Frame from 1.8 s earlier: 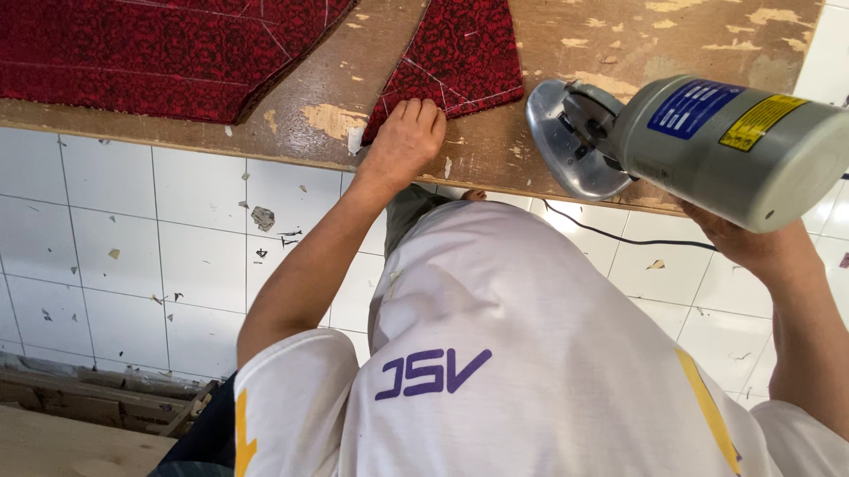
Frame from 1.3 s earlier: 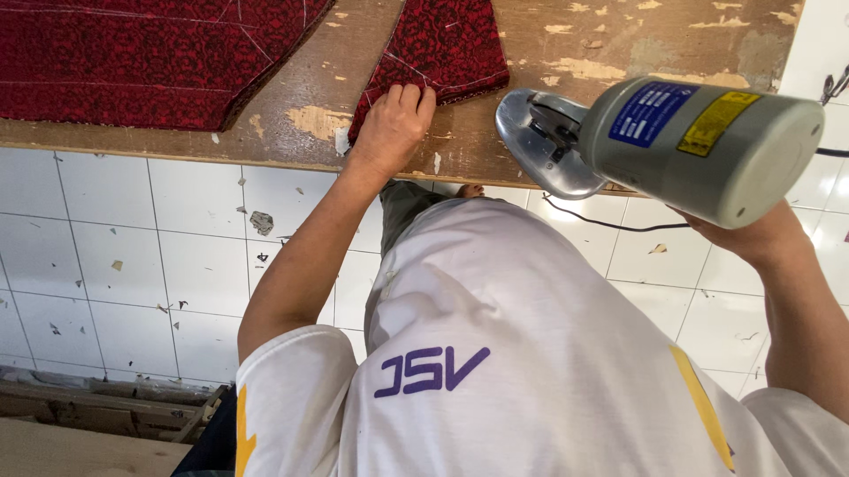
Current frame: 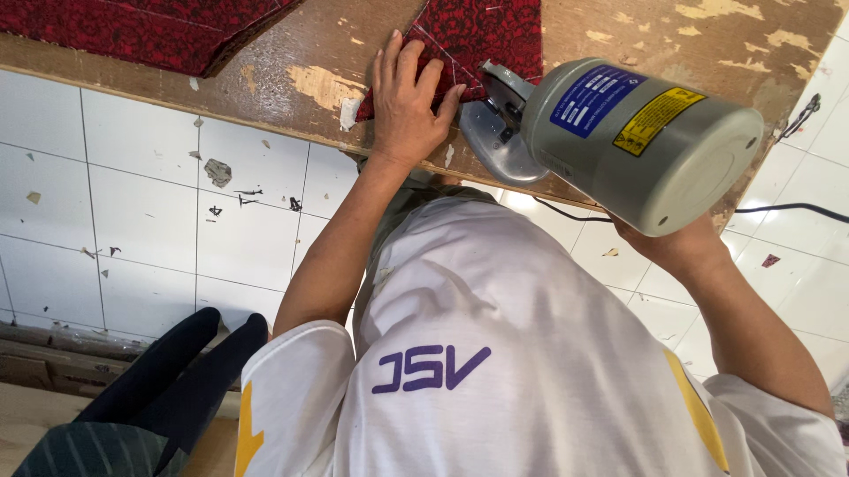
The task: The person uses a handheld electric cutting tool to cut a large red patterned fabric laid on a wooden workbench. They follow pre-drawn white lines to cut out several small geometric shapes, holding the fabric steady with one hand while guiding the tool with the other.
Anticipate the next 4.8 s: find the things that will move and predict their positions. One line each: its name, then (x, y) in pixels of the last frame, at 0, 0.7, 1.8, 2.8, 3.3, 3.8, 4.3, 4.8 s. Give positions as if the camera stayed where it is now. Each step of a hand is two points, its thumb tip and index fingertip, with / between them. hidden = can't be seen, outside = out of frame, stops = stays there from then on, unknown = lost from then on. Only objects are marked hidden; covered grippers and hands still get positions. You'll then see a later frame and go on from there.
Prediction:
grey electric fabric cutter: (617, 135) (612, 137) (601, 122) (599, 95) (598, 86) (596, 76) (571, 44) outside
pentagonal red fabric piece: (486, 37) (491, 39) (493, 27) (496, 9) outside outside stops
left hand: (460, 88)/(439, 64) (465, 102)/(447, 78) (458, 100)/(441, 77) (469, 102)/(450, 77) (478, 105)/(458, 78) (485, 110)/(464, 79) (491, 112)/(472, 79) (442, 78)/(410, 59)
right hand: (611, 196)/(606, 177) (607, 206)/(596, 180) (597, 198)/(588, 172) (588, 166)/(583, 139) (586, 153)/(581, 125) (584, 149)/(579, 123) (567, 126)/(560, 94) (556, 46)/(558, 31)

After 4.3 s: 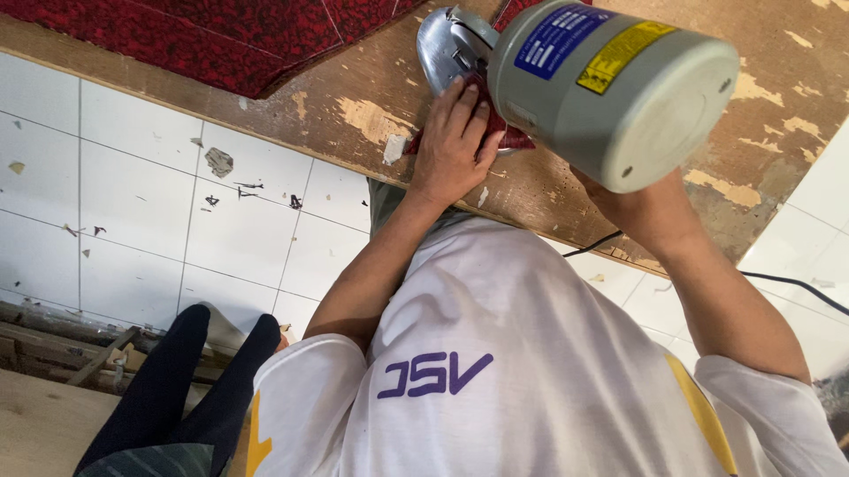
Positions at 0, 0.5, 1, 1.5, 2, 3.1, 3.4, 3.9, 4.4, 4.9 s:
grey electric fabric cutter: (586, 87) (561, 12) (603, 42) (631, 204) (618, 250) (615, 203) (608, 182) (605, 186) (611, 189) (616, 187)
pentagonal red fabric piece: (520, 9) (520, 9) (520, 9) (520, 9) (498, 97) (501, 97) (520, 105) (526, 84) stops
triangular red fabric piece: hidden (463, 90) (440, 82) (384, 129) stops
left hand: (498, 135)/(484, 102) (453, 95)/(424, 72) (416, 82)/(407, 64) (392, 72)/(387, 33) (496, 65)/(523, 51) (497, 54)/(497, 26) (508, 71)/(512, 49) (511, 100)/(523, 73) (523, 107)/(534, 82) (525, 115)/(536, 88)
right hand: (573, 162)/(570, 133) (571, 85)/(574, 71) (607, 118)/(615, 96) (641, 251)/(660, 212) (622, 274)/(642, 251) (602, 243)/(619, 225) (595, 228)/(608, 214) (584, 237)/(588, 222) (577, 237)/(578, 225) (573, 231)/(573, 219)

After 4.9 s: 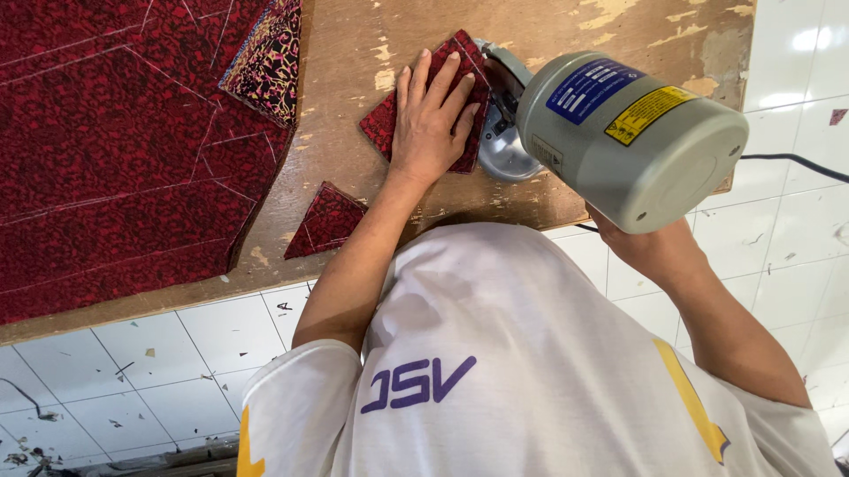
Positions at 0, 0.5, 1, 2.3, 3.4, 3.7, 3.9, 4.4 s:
grey electric fabric cutter: (610, 130) (606, 119) (600, 101) (547, 23) outside (792, 23) (789, 75) (700, 110)
pentagonal red fabric piece: (431, 106) (430, 106) (428, 106) (427, 112) (426, 124) (424, 136) (425, 125) (413, 95)
left hand: (474, 108)/(469, 77) (478, 112)/(465, 71) (479, 114)/(467, 74) (480, 114)/(462, 74) (414, 114)/(381, 91) (409, 124)/(388, 115) (408, 118)/(399, 102) (402, 78)/(399, 54)
right hand: (590, 201)/(582, 189) (584, 192)/(577, 184) (578, 174)/(572, 165) (540, 102)/(541, 85) (554, 24)/outside (725, 100)/(726, 85) (719, 145)/(723, 133) (647, 186)/(659, 173)

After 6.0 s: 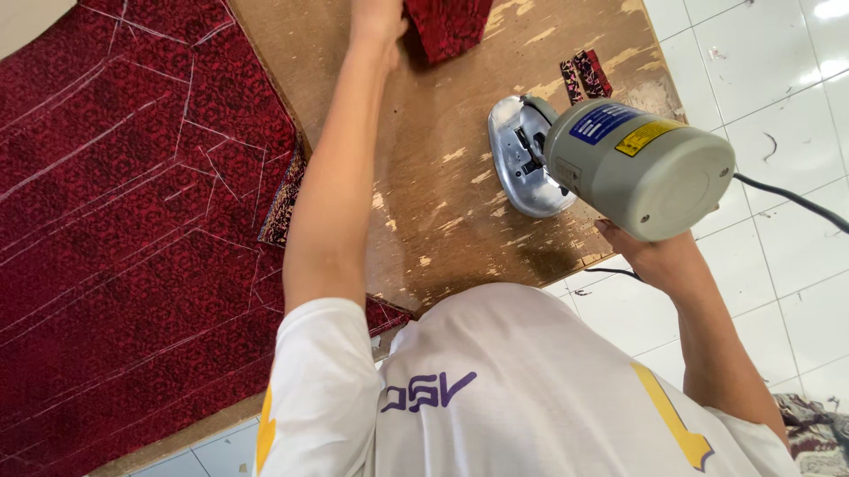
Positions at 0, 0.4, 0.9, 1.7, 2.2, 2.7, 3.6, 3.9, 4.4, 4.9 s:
grey electric fabric cutter: (613, 162) (606, 144) (566, 106) (574, 105) (596, 114) (611, 103) (610, 117) (599, 171) (565, 186) (543, 181)
triangular red fabric piece: (385, 315) (385, 315) (351, 292) (364, 264) (371, 228) (384, 226) (394, 180) stops
left hand: outside (332, 196)/(324, 178) (341, 299)/(319, 280) (358, 254)/(340, 255) (363, 223)/(345, 205) (377, 226)/(354, 201) (392, 195)/(377, 177) (403, 208)/(402, 194) (403, 195)/(395, 191) (400, 197)/(400, 187)
right hand: (602, 227)/(607, 214) (596, 207)/(605, 204) (599, 161)/(605, 162) (612, 150)/(614, 146) (612, 160)/(620, 147) (636, 159)/(640, 139) (622, 188)/(628, 175) (608, 234)/(602, 214) (574, 243)/(568, 219) (556, 238)/(552, 218)

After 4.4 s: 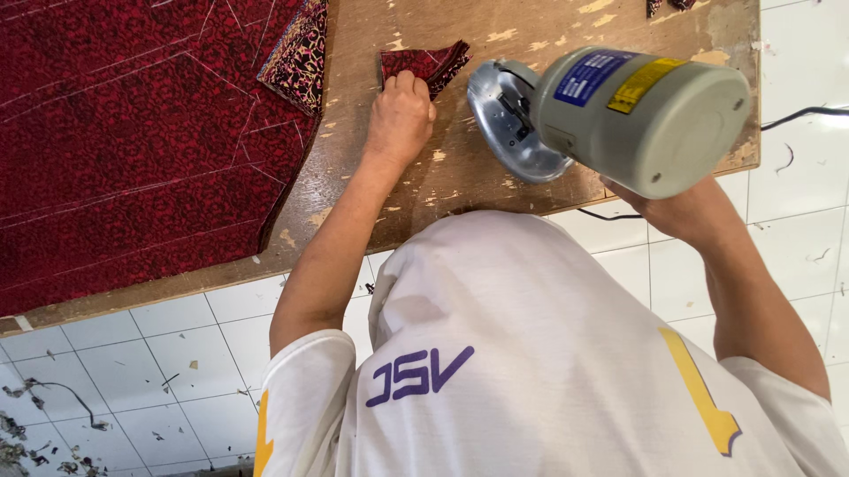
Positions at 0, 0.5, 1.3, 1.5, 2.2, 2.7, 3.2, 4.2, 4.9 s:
grey electric fabric cutter: (613, 117) (593, 105) (578, 103) (576, 95) (582, 93) (578, 93) (569, 83) (530, 46) (675, 106)
triangular red fabric piece: (422, 69) (423, 70) (427, 72) (429, 71) (428, 74) (427, 76) (429, 78) (427, 76) (423, 100)
left hand: (424, 104)/(417, 97) (420, 106)/(423, 93) (440, 88)/(427, 80) (440, 78)/(431, 59) (447, 91)/(440, 65) (449, 94)/(442, 69) (449, 95)/(443, 69) (450, 91)/(444, 66) (424, 80)/(424, 54)
right hand: (604, 184)/(604, 157) (588, 172)/(589, 151) (577, 171)/(575, 145) (573, 166)/(571, 141) (573, 163)/(568, 150) (573, 165)/(564, 155) (566, 158)/(557, 149) (533, 115)/(528, 102) (650, 172)/(658, 163)

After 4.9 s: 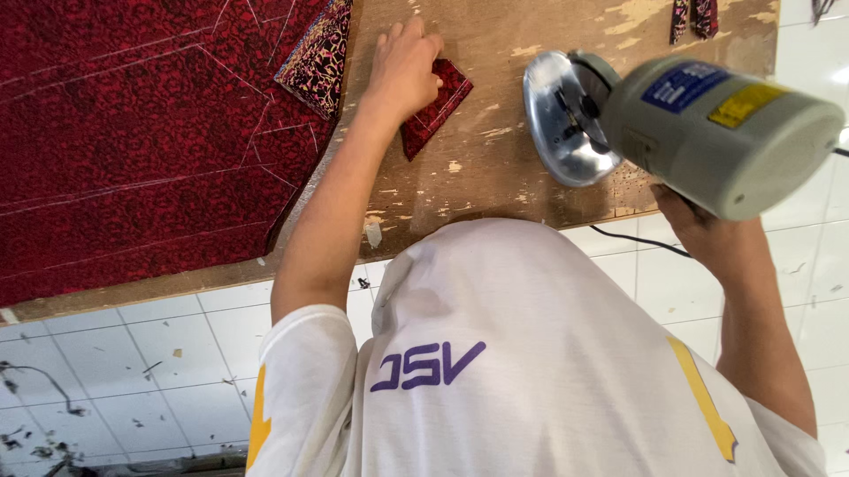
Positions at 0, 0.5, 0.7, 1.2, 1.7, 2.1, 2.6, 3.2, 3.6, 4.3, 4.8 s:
grey electric fabric cutter: (687, 127) (677, 142) (676, 139) (681, 138) (677, 134) (685, 125) (693, 128) (690, 131) (691, 132) (639, 154) (631, 147)
triangular red fabric piece: (434, 103) (416, 92) (411, 99) (447, 118) (443, 110) (447, 100) (457, 113) (453, 110) (453, 111) (451, 111) (441, 103)
left hand: (434, 81)/(435, 55) (405, 72)/(388, 60) (390, 98)/(355, 68) (456, 138)/(450, 113) (460, 127)/(447, 98) (462, 112)/(451, 77) (455, 112)/(436, 59) (476, 126)/(459, 111) (451, 131)/(458, 112) (454, 135)/(447, 110) (461, 149)/(451, 123)
right hand: (659, 191)/(666, 181) (655, 201)/(661, 195) (658, 200)/(664, 200) (656, 201)/(663, 188) (650, 192)/(659, 174) (655, 187)/(664, 173) (662, 193)/(669, 186) (660, 192)/(669, 180) (663, 195)/(669, 181) (646, 203)/(640, 184) (633, 209)/(632, 190)

